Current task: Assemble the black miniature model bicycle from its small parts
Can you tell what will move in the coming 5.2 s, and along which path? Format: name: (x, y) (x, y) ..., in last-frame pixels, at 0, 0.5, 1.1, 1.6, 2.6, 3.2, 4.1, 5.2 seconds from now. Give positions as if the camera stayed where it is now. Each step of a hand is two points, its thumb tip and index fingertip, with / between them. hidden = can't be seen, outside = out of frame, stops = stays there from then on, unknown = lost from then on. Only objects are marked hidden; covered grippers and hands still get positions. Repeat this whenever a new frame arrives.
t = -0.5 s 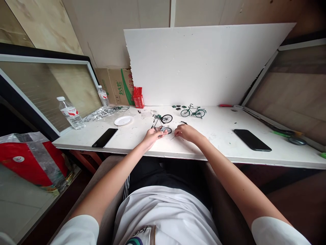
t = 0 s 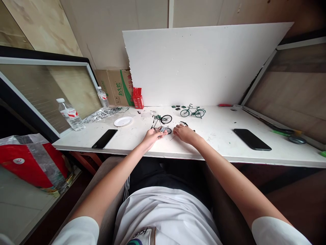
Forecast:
right hand: (175, 133)/(175, 135) (168, 130)/(166, 131) (166, 132)/(165, 133) (166, 133)/(165, 133) (165, 132)/(166, 133) (165, 133)/(166, 133) (165, 133)/(163, 133) (165, 133)/(163, 133)

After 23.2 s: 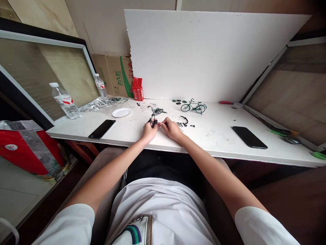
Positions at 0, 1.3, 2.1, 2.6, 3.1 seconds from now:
black miniature bicycle frame: (154, 115) (153, 112) (153, 114) (153, 113) (146, 111)
small black bicycle rack part: (154, 123) (153, 121) (155, 121) (155, 121) (145, 119)
left hand: (159, 125)/(158, 120) (157, 122)/(156, 118) (159, 121)/(158, 120) (159, 121)/(157, 118) (148, 121)/(148, 119)
right hand: (161, 124)/(163, 125) (179, 109)/(182, 115) (181, 122)/(180, 123) (184, 116)/(184, 119) (191, 123)/(191, 123)

